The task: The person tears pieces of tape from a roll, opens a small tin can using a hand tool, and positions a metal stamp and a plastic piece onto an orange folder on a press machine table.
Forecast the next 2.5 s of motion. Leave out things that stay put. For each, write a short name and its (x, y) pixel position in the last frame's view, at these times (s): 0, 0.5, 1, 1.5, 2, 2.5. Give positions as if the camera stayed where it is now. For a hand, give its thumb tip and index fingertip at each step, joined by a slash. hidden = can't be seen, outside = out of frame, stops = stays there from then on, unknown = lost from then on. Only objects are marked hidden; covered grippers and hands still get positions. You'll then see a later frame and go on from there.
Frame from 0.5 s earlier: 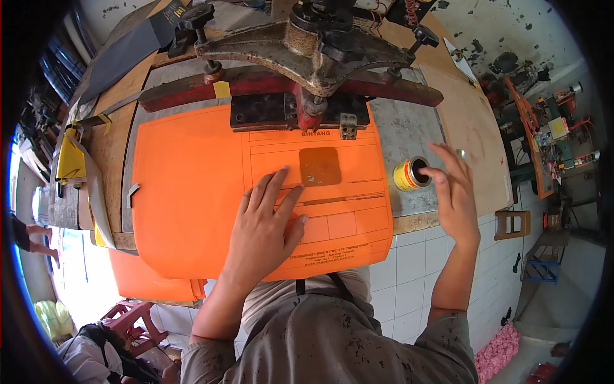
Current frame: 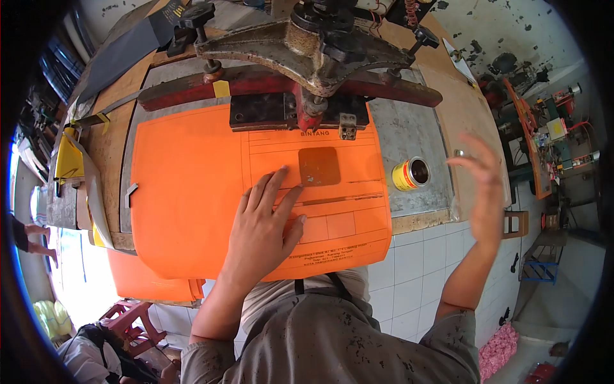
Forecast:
right hand: (487, 171)/(455, 161) (563, 199)/(515, 139) (336, 179)/(326, 164) (326, 181)/(320, 165) (322, 180)/(319, 162) (313, 176)/(310, 154)

